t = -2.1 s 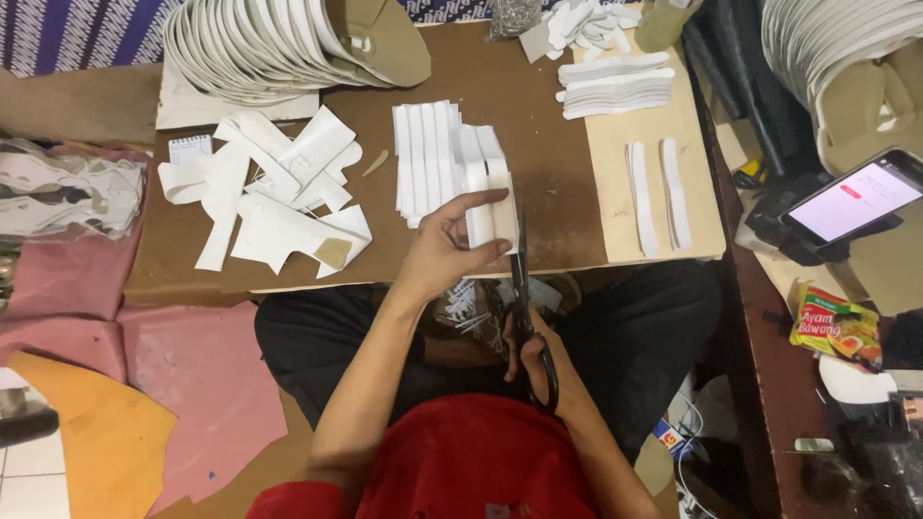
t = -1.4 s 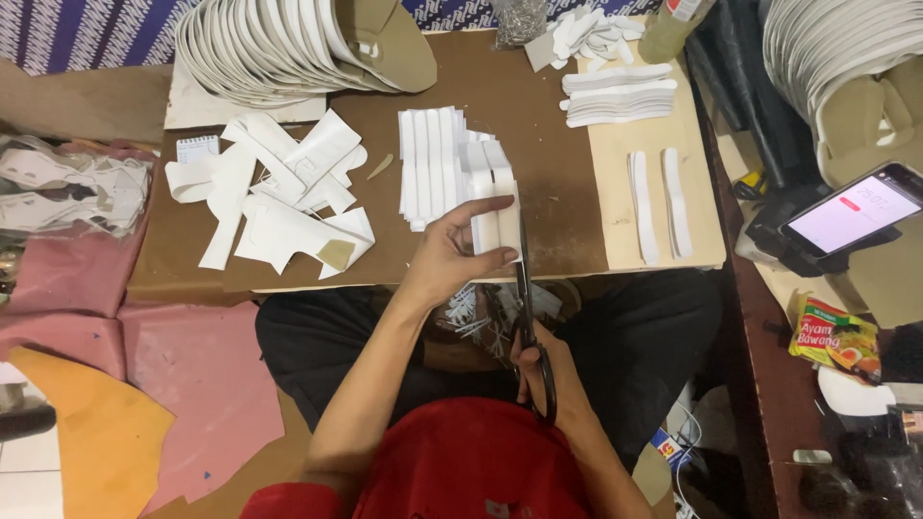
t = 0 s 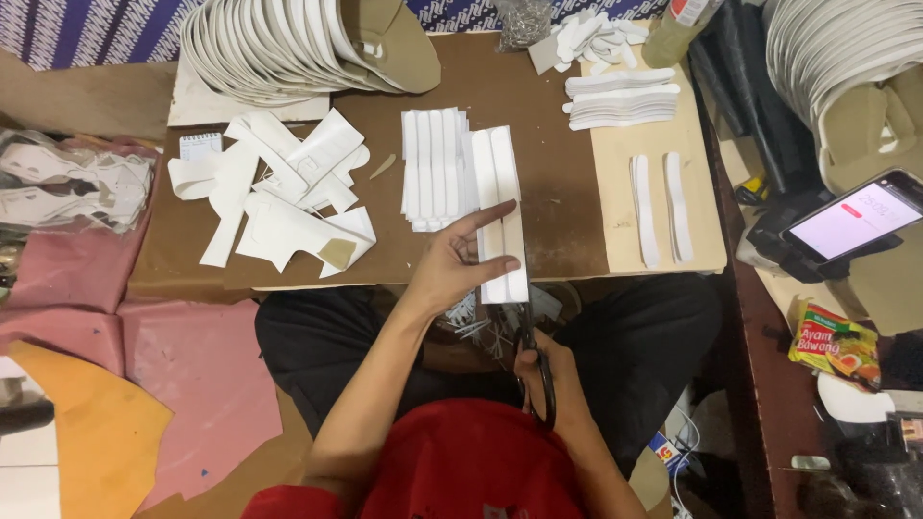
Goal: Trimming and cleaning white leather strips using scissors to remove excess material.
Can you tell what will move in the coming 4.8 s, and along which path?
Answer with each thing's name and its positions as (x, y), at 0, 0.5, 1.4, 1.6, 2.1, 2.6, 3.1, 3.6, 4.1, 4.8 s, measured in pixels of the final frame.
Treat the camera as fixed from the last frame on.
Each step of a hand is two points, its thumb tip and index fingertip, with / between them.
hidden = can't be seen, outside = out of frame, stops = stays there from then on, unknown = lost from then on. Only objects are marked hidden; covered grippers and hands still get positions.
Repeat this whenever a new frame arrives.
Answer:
black scissors: (528, 329) (560, 289) (540, 327) (544, 333) (541, 334) (549, 330) (544, 325) (542, 317) (539, 309) (542, 324)
white leather piece with marked strips: (500, 216) (500, 250) (509, 265) (512, 269) (508, 272) (517, 296) (512, 300) (477, 280) (488, 293) (474, 287)
left hand: (517, 262)/(513, 209) (514, 264)/(501, 204) (512, 266)/(503, 221) (519, 269)/(511, 220) (520, 267)/(509, 209) (535, 273)/(522, 214) (531, 273)/(519, 217) (516, 250)/(506, 237) (538, 264)/(521, 266) (528, 277)/(512, 270)
right hand: (516, 349)/(520, 368) (511, 322)/(528, 318) (539, 353)/(505, 310) (541, 351)/(508, 323) (519, 335)/(510, 347) (545, 349)/(511, 308) (533, 345)/(518, 349) (543, 362)/(519, 348) (539, 346)/(508, 329) (547, 358)/(512, 321)

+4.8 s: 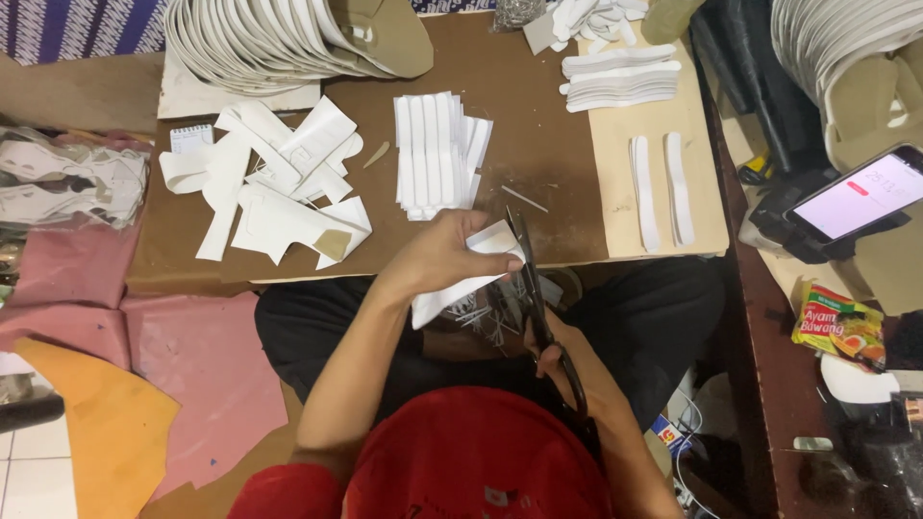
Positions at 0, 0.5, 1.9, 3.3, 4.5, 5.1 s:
black scissors: (539, 310) (543, 324) (534, 293) (528, 301) (541, 298) (555, 269)
white leather piece with marked strips: (469, 274) (467, 261) (496, 191) (521, 199) (521, 176) (510, 186)
left hand: (523, 263)/(507, 256) (534, 274)/(518, 212) (522, 235)/(505, 207) (514, 240)/(501, 191) (513, 243)/(497, 178) (499, 225)/(490, 201)
right hand: (544, 344)/(510, 308) (531, 348)/(521, 348) (537, 315)/(498, 312) (534, 329)/(514, 351) (535, 323)/(515, 340) (515, 306)/(525, 298)

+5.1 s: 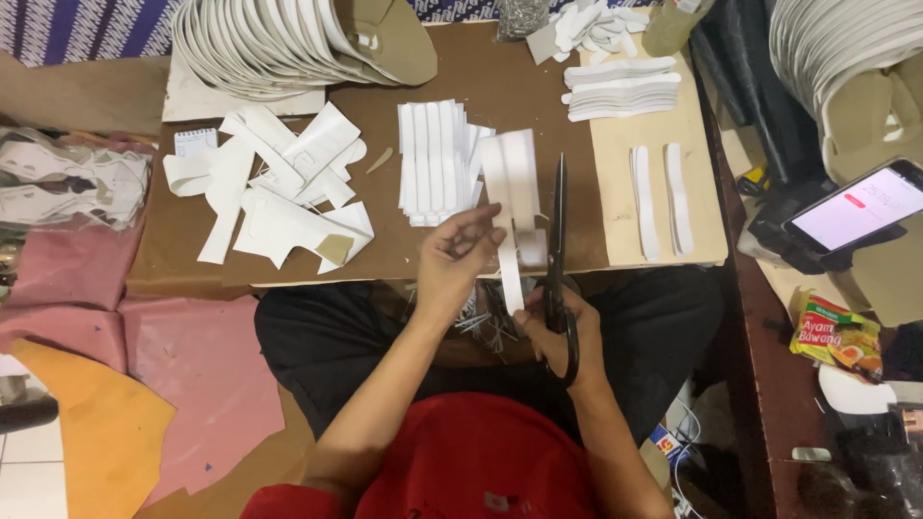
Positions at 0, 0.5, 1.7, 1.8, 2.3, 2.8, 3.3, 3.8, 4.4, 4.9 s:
black scissors: (557, 277) (523, 317) (534, 307) (534, 308) (533, 310) (537, 307) (533, 304) (535, 302) (536, 311) (540, 312)
white leather piece with marked strips: (513, 195) (499, 191) (528, 232) (527, 234) (532, 238) (549, 255) (548, 264) (550, 292) hidden hidden
narrow white rounded leather strip: hidden hidden hidden hidden hidden (520, 299) (511, 297) (475, 292) (479, 277) (483, 275)
left hand: (502, 233)/(493, 210) (493, 222)/(482, 193) (520, 246)/(506, 206) (520, 247)/(507, 207) (519, 249)/(501, 199) (533, 266)/(519, 223) (526, 249)/(518, 250) (523, 249)/(525, 256) (519, 257)/(517, 265) (526, 267)/(525, 270)
right hand: (517, 314)/(526, 305) (523, 343)/(504, 349) (527, 337)/(505, 300) (525, 338)/(509, 303) (508, 331)/(509, 346) (533, 335)/(504, 312) (539, 347)/(508, 342) (531, 334)/(509, 342) (547, 351)/(512, 345) (548, 352)/(515, 344)

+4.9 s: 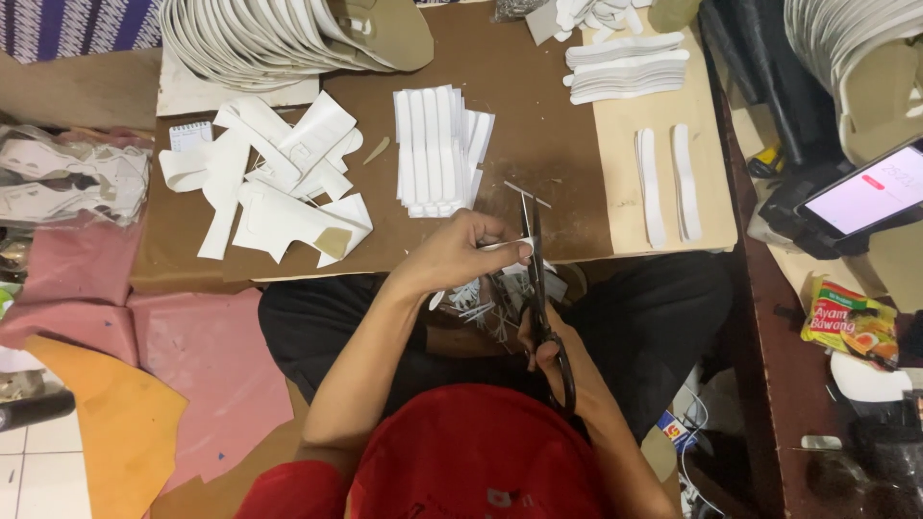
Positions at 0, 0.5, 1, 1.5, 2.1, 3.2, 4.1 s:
black scissors: (539, 304) (540, 311) (549, 239) (559, 191) (562, 149) (555, 153) (555, 153)
white leather piece with marked strips: hidden hidden (569, 234) (544, 277) (546, 263) (524, 211) (518, 207)
narrow white rounded leather strip: (480, 267) (470, 261) (480, 264) (533, 226) (552, 206) (621, 211) (686, 180)
left hand: (524, 258)/(524, 262) (511, 263)/(508, 264) (512, 222)/(519, 213) (551, 226)/(541, 219) (563, 210)/(543, 210) (555, 175)/(544, 165) (517, 207)/(508, 198)
right hand: (547, 346)/(515, 336) (554, 347)/(538, 356) (527, 244)/(548, 255) (534, 192)/(548, 213) (560, 165)/(576, 162) (620, 193)/(623, 186) (696, 172)/(699, 170)

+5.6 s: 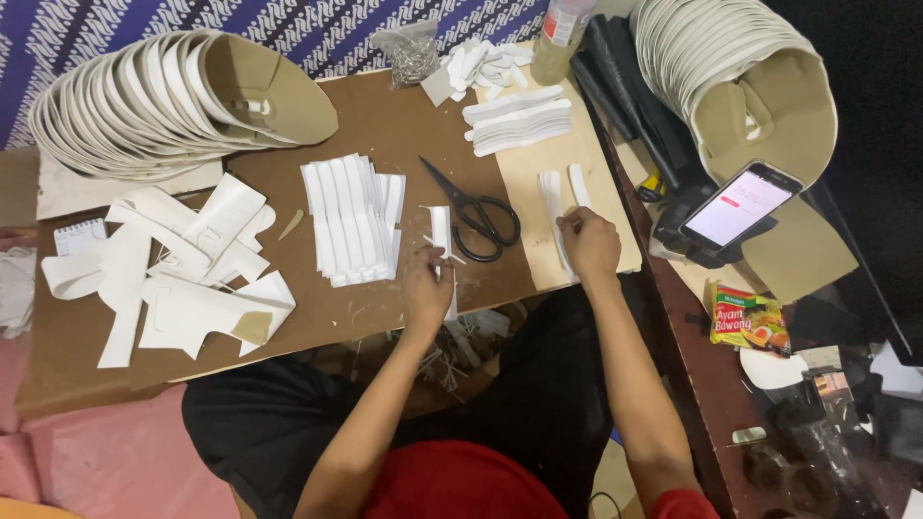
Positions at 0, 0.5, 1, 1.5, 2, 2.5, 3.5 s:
black scissors: (467, 208) (467, 208) (467, 208) (465, 209) (488, 221) (476, 240) (443, 238)
white leather piece with marked strips: (444, 262) (443, 262) (445, 265) (433, 252) (430, 279) (391, 273) (386, 298)
left hand: (447, 262)/(444, 254) (441, 261)/(439, 253) (447, 254)/(420, 242) (434, 245)/(431, 250) (437, 266)/(437, 257) (390, 263)/(396, 258) (382, 271)/(384, 267)
right hand: (560, 222)/(565, 224) (545, 225)/(563, 215) (545, 223)/(564, 198) (488, 242)/(497, 222) (459, 251)/(469, 238) (449, 278)/(469, 254) (442, 273)/(456, 258)

